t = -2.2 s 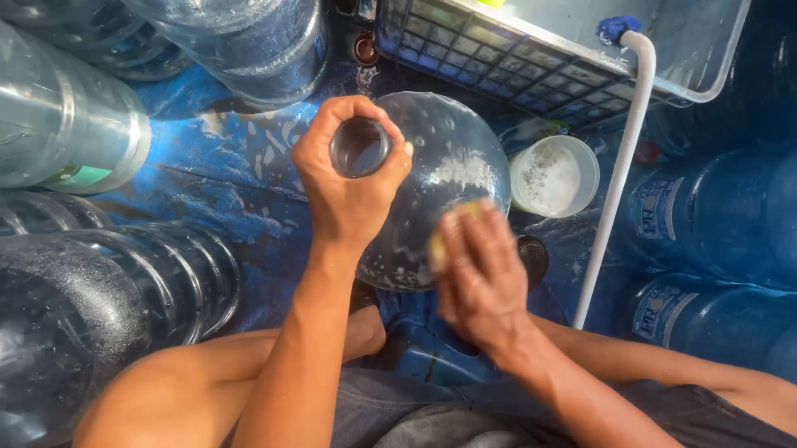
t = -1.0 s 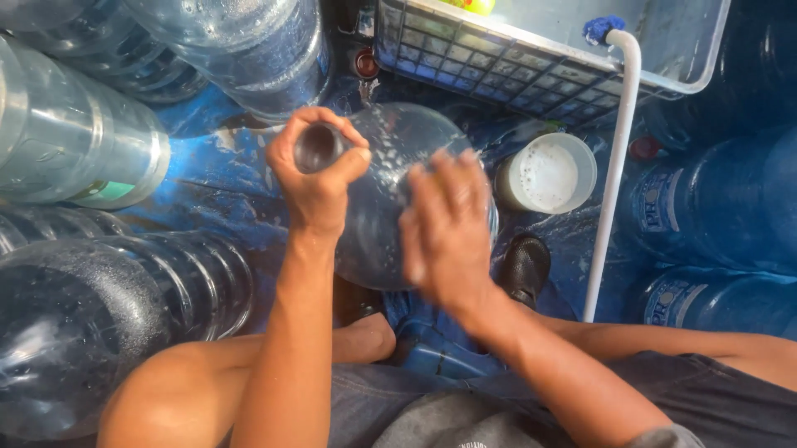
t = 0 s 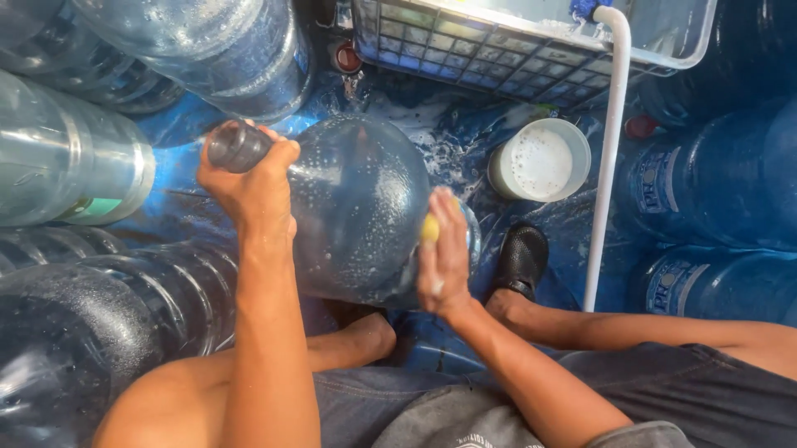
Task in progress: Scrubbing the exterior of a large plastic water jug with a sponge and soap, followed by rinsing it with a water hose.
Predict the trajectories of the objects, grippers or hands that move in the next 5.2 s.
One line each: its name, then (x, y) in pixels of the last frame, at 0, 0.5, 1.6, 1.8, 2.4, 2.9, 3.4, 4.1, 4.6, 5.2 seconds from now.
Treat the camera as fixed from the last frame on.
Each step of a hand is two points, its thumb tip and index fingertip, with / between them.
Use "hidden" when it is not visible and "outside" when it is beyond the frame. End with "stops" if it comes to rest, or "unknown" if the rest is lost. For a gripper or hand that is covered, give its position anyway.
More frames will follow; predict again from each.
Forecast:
large clear blue soapy water jug: (355, 212) (363, 208) (498, 196) (497, 197) (486, 197) (517, 204) (520, 218) (482, 184) (439, 163) (448, 131)
yellow sponge: (435, 223) (479, 197) (631, 127) (588, 110) (514, 103) (505, 79) (477, 89) (456, 263) (557, 172) (506, 200)
left hand: (298, 142)/(250, 124) (270, 177)/(225, 147) (371, 196)/(376, 205) (408, 161)/(383, 97) (385, 156)/(374, 109) (417, 163)/(407, 112) (420, 169)/(425, 107) (371, 140)/(368, 94) (309, 126)/(309, 77) (361, 126)/(317, 69)
right hand: (428, 238)/(433, 199) (478, 196)/(471, 182) (615, 114)/(605, 102) (574, 126)/(592, 65) (459, 196)/(457, 100) (441, 190)/(441, 75) (431, 217)/(426, 95) (479, 290)/(465, 298) (537, 191)/(543, 163) (487, 233)/(495, 188)

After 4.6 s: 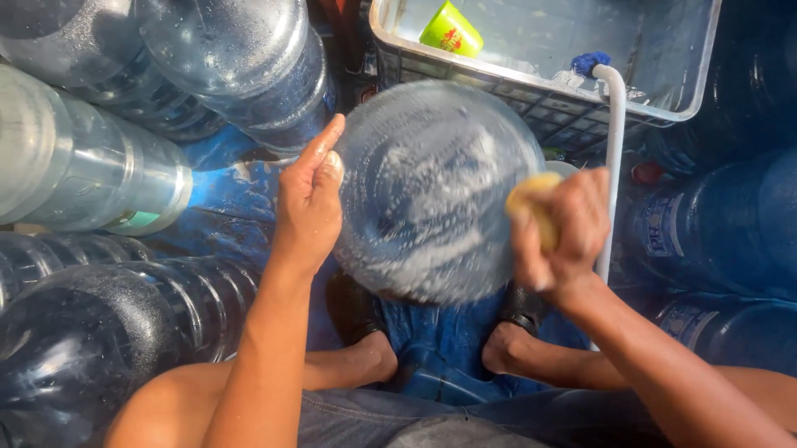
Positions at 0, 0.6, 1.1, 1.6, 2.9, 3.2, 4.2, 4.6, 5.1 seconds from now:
large clear blue soapy water jug: (436, 195) (445, 168) (446, 171) (442, 175) (427, 215) (456, 238) (455, 238) (439, 222) (420, 165)
yellow sponge: (536, 207) (495, 229) (532, 181) (567, 149) (481, 248) (532, 144) (401, 169) (556, 195) (545, 207)
left hand: (325, 159)/(329, 120) (369, 161)/(336, 114) (376, 174)/(381, 136) (354, 180)/(374, 136) (419, 202)/(394, 134) (458, 243)/(441, 157) (391, 243)/(324, 184) (381, 216)/(344, 135) (377, 152)/(341, 102)
right hand: (517, 221)/(524, 198) (474, 258)/(481, 218) (527, 182)/(525, 164) (562, 165)/(560, 131) (463, 284)/(463, 231) (519, 157)/(520, 128) (450, 177)/(380, 154) (556, 196)/(571, 211) (512, 231)/(524, 227)

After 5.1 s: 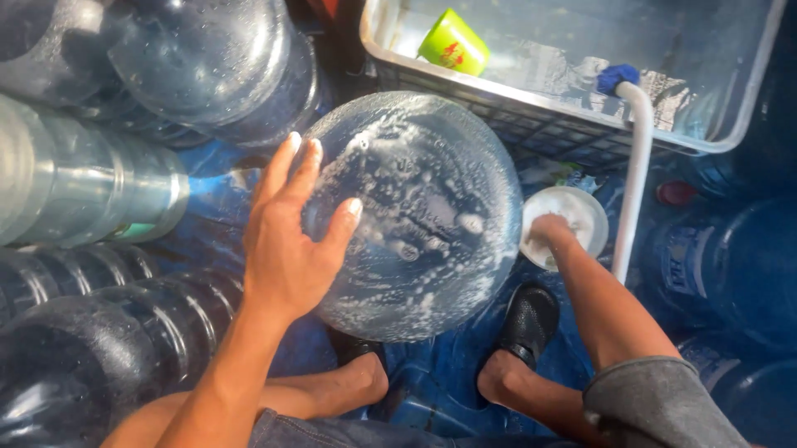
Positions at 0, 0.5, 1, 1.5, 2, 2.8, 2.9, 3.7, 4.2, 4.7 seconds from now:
large clear blue soapy water jug: (401, 218) (403, 220) (412, 238) (418, 232) (422, 226) (442, 237) (450, 241) (437, 235) (415, 214) (427, 224)
small brown scrub brush: hidden hidden (581, 266) (511, 262) (441, 342) (538, 243) (515, 254) (435, 364) (543, 253) (426, 344)
left hand: (352, 205)/(315, 145) (365, 217)/(308, 160) (416, 256)/(381, 161) (416, 234)/(373, 160) (406, 228)/(365, 160) (427, 262)/(390, 183) (443, 275)/(379, 182) (413, 232)/(345, 164) (397, 218)/(315, 157) (407, 230)/(334, 156)
right hand: (523, 241)/(536, 236) (550, 217)/(558, 204) (569, 270)/(582, 222) (537, 284)/(491, 249) (457, 387)/(425, 341) (572, 268)/(520, 238) (556, 294)/(500, 252) (458, 412)/(418, 367) (558, 291)/(531, 243) (444, 384)/(413, 346)

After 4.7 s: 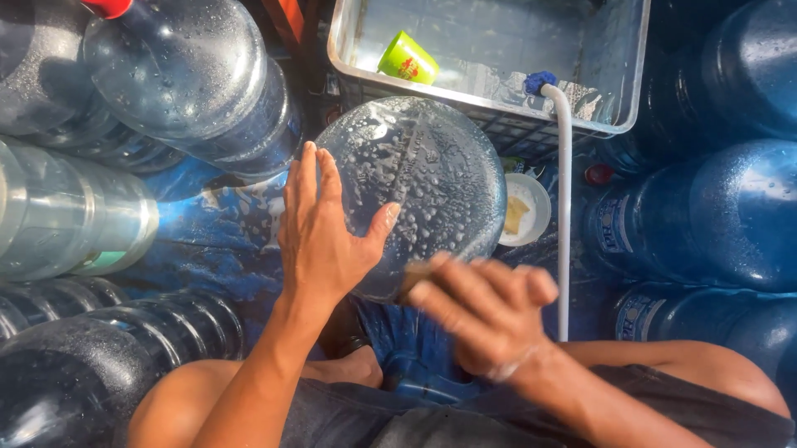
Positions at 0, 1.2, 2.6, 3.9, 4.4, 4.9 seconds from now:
large clear blue soapy water jug: (407, 199) (396, 189) (402, 199) (397, 209) (405, 217) (414, 228)
small brown scrub brush: (423, 281) (471, 248) (467, 248) (481, 222) (429, 278) (496, 194)
left hand: (392, 205)/(323, 150) (387, 199)/(350, 144) (398, 219)/(368, 148) (401, 220)/(379, 154) (416, 224)/(400, 158) (420, 234)/(416, 170)
right hand: (442, 309)/(413, 286) (474, 280)/(473, 250) (481, 281)/(474, 249) (506, 243)/(490, 226) (481, 302)/(429, 278) (529, 217)/(490, 198)

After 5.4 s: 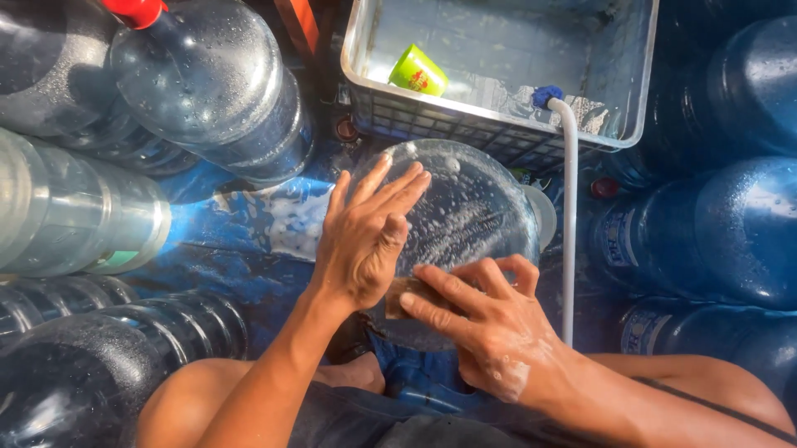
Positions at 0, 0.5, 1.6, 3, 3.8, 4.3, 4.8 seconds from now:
large clear blue soapy water jug: (438, 243) (438, 249) (400, 230) (388, 219) (374, 215) (355, 211) (358, 212)
small brown scrub brush: (411, 299) (426, 202) (447, 296) (421, 248) (453, 215) (381, 299) (380, 224)
left hand: (399, 227)/(433, 177) (355, 200)/(412, 148) (410, 223)/(391, 154) (393, 173)/(402, 141) (376, 169)/(370, 141) (363, 155)/(343, 145) (328, 154)/(354, 137)
right hand: (465, 335)/(407, 298) (463, 236)/(424, 204) (488, 360)/(446, 298) (468, 287)/(408, 244) (472, 242)/(453, 211) (388, 320)/(361, 317) (416, 260)/(374, 218)

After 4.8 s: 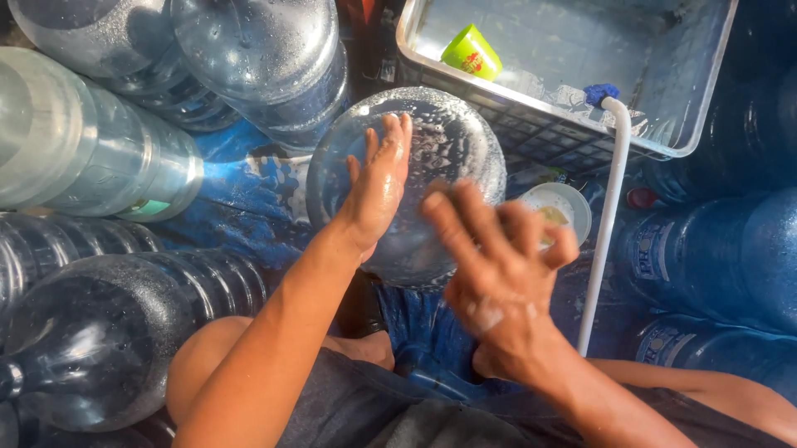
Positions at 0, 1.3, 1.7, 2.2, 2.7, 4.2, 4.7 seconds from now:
large clear blue soapy water jug: (406, 189) (413, 186) (429, 197) (452, 215) (449, 221) (481, 259) (458, 248)
small brown scrub brush: (442, 202) (515, 193) (539, 203) (531, 221) (468, 289) (521, 184) (497, 156)
left hand: (389, 124)/(408, 111) (457, 205)/(452, 159) (464, 219)/(454, 217) (450, 244)/(463, 242) (448, 204)/(464, 179) (503, 253)/(523, 223) (470, 239)/(486, 212)
right hand: (478, 242)/(433, 195) (513, 218)/(519, 188) (541, 231)/(546, 198) (586, 277)/(516, 222) (515, 329)/(456, 291) (545, 227)/(507, 182) (526, 172)/(485, 147)

